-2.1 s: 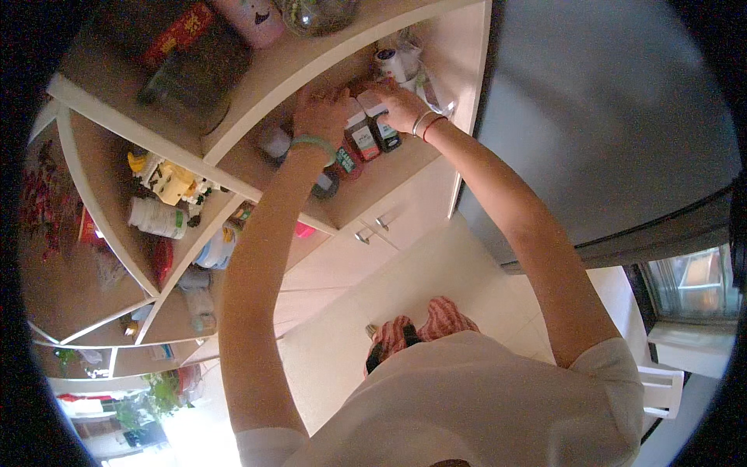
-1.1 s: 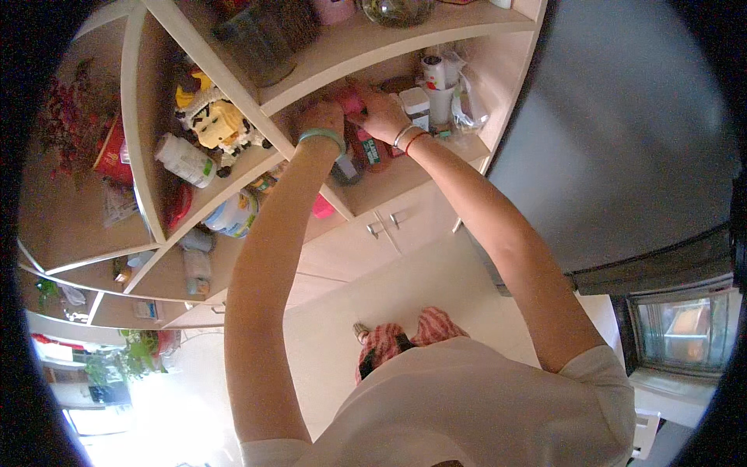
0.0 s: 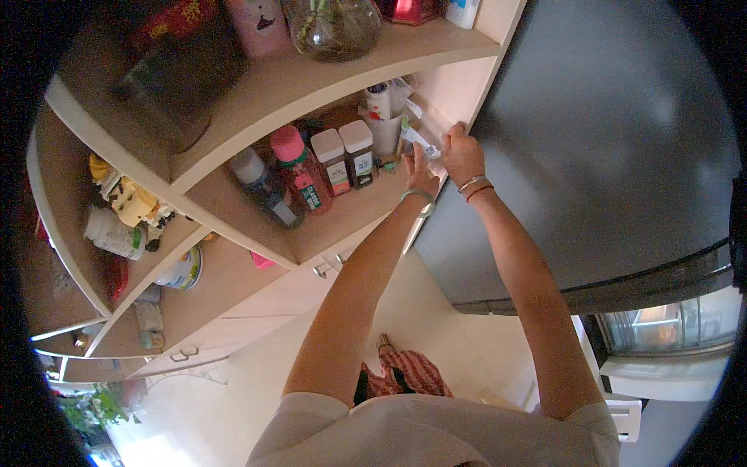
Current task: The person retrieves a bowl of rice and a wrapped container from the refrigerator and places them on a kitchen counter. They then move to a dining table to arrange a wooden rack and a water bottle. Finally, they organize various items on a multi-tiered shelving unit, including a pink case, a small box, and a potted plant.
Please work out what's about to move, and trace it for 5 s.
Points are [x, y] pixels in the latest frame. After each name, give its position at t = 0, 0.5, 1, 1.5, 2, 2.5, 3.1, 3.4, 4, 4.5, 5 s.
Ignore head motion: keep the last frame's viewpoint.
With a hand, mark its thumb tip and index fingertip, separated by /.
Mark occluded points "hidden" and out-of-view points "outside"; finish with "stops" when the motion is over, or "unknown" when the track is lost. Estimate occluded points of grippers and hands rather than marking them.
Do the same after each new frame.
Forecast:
bunch of small sachets: [54, 297] [54, 297] [54, 297] [54, 297] [48, 288] [51, 266] [47, 271] [41, 294] stops
left hand: [426, 177]/[403, 141] [413, 182]/[403, 167] [304, 261]/[284, 226] [162, 378]/[148, 360] [55, 319]/[54, 312] [46, 280]/[47, 270] [59, 304]/[58, 292] [56, 320]/[51, 303] [101, 348]/[85, 329] [89, 375]/[82, 366] [89, 366]/[83, 354]
right hand: [436, 133]/[443, 130] [421, 171]/[418, 168] [296, 229]/[277, 203] [132, 373]/[118, 365] [69, 288]/[72, 276] [61, 278]/[65, 272] [63, 285]/[66, 277] [59, 306]/[53, 296] [107, 356]/[95, 345] [82, 346]/[79, 338] [85, 353]/[85, 348]

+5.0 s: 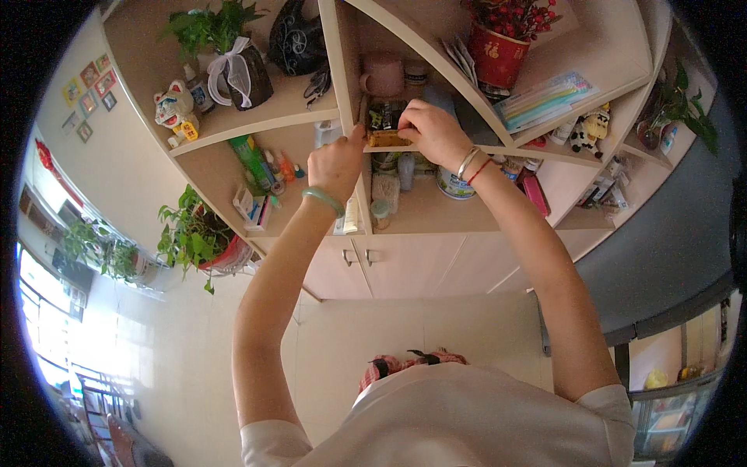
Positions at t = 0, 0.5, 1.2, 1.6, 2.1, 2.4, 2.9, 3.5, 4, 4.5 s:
green plant in dark pot with ribbon: [239, 70] [239, 70] [239, 70] [239, 70] [239, 70] [239, 70] [258, 69] [268, 65] [264, 67] [246, 92]
left hand: [356, 147]/[355, 134] [359, 152]/[356, 129] [307, 155]/[312, 143] [286, 156]/[291, 142] [258, 157]/[261, 141] [224, 136]/[219, 116] [244, 99]/[248, 87] [252, 93]/[259, 84] [252, 94]/[255, 83] [215, 168]/[220, 152]
right hand: [401, 131]/[407, 129] [396, 131]/[401, 128] [323, 123]/[323, 119] [323, 105]/[323, 105] [334, 86]/[331, 76] [280, 96]/[289, 73] [276, 79]/[285, 68] [283, 84]/[295, 67] [286, 83]/[291, 66] [278, 141]/[277, 127]

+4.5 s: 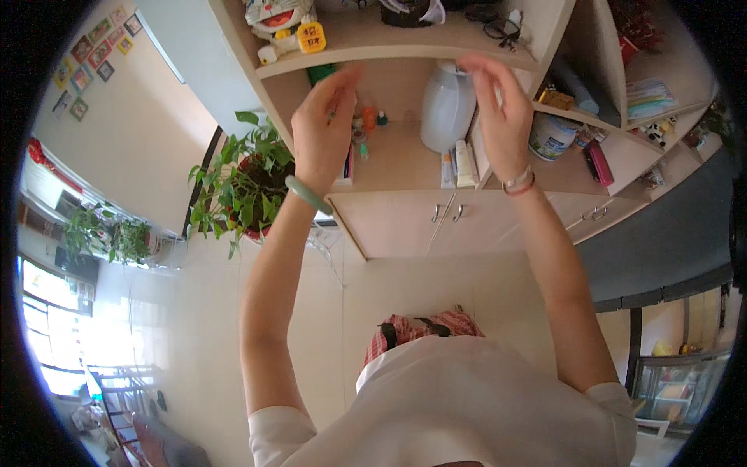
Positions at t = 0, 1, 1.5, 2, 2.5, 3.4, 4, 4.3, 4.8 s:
small bottle with green cap: [363, 149] [368, 151] [350, 131] [348, 141] stops
small clear plastic cap: hidden hidden hidden hidden [402, 149] [414, 150] [413, 163] [404, 165] [362, 129]
left hand: [348, 93]/[354, 73] [375, 188]/[371, 178] [372, 189]/[369, 177] [374, 190]/[373, 179] [405, 153]/[405, 141] [399, 145]/[411, 143] [414, 171]/[402, 150] [406, 174]/[395, 155] [394, 190]/[391, 178]
right hand: [473, 75]/[468, 57] [369, 157]/[369, 147] [350, 137]/[353, 130] [349, 142]/[351, 134] [425, 169]/[425, 165] [420, 159]/[421, 139] [413, 169]/[417, 154] [404, 165]/[408, 154] [364, 132]/[362, 126]

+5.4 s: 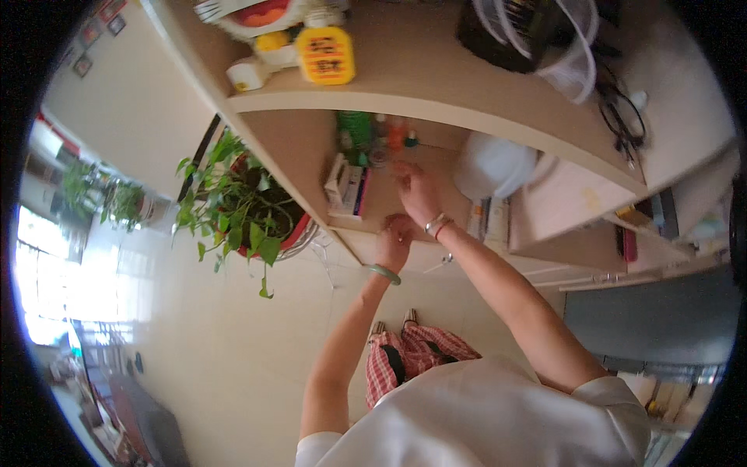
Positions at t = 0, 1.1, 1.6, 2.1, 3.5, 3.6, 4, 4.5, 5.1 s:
small white and blue medicine box: [337, 179] [337, 179] [337, 179] [337, 179] [391, 248] [390, 254] [377, 252] [356, 237] [370, 240]
left hand: [410, 229]/[413, 219] [461, 223]/[460, 200] [428, 239]/[430, 221] [390, 259]/[390, 240] [389, 263]/[384, 239] [388, 265]/[385, 240] [379, 266]/[372, 248] [361, 248]/[351, 236] [370, 248]/[350, 218]
right hand: [398, 179]/[399, 166] [486, 207]/[489, 206] [435, 231]/[437, 225] [406, 249]/[402, 243] [405, 240]/[402, 236] [407, 243]/[399, 239] [395, 232]/[393, 228] [383, 178]/[384, 175] [380, 212]/[370, 206]

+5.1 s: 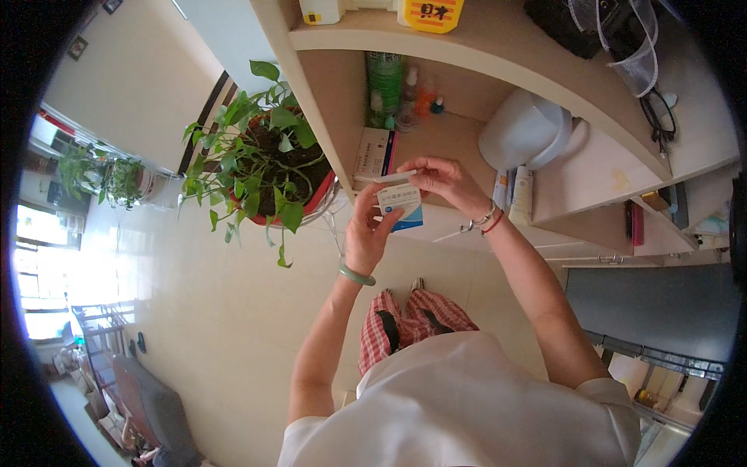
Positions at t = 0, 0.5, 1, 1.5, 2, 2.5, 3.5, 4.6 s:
small white and blue medicine box: [400, 205] [408, 212] [412, 219] [412, 221] [401, 203] [380, 145] [362, 134] [362, 134]
left hand: [398, 213]/[378, 183] [402, 223]/[380, 182] [407, 225]/[389, 184] [407, 225]/[393, 186] [400, 216]/[386, 189] [379, 196]/[361, 166] [380, 205]/[370, 183] [481, 285]/[492, 265]
right hand: [413, 177]/[401, 170] [422, 186]/[413, 182] [424, 204]/[418, 190] [428, 211]/[422, 195] [423, 209]/[430, 178] [369, 168]/[384, 143] [395, 174]/[400, 163] [516, 279]/[496, 260]

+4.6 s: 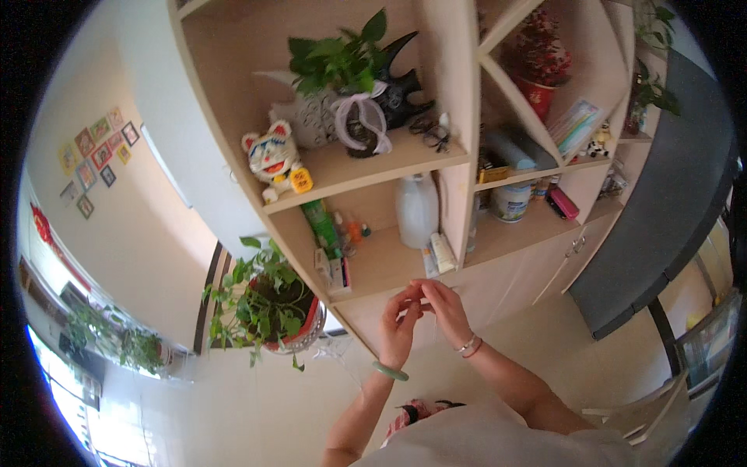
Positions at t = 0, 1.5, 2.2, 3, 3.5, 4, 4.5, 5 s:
left hand: [416, 304]/[416, 289] [488, 228]/[490, 206] [529, 200]/[527, 176] [572, 148]/[560, 123] [568, 156]/[564, 130] [624, 167]/[621, 149] [634, 153]/[630, 137] [625, 134]/[617, 118]
right hand: [429, 284]/[415, 283] [507, 211]/[505, 199] [532, 179]/[534, 168] [580, 142]/[576, 128] [582, 145]/[581, 132] [628, 153]/[628, 147] [641, 142]/[641, 136] [623, 128]/[621, 118]

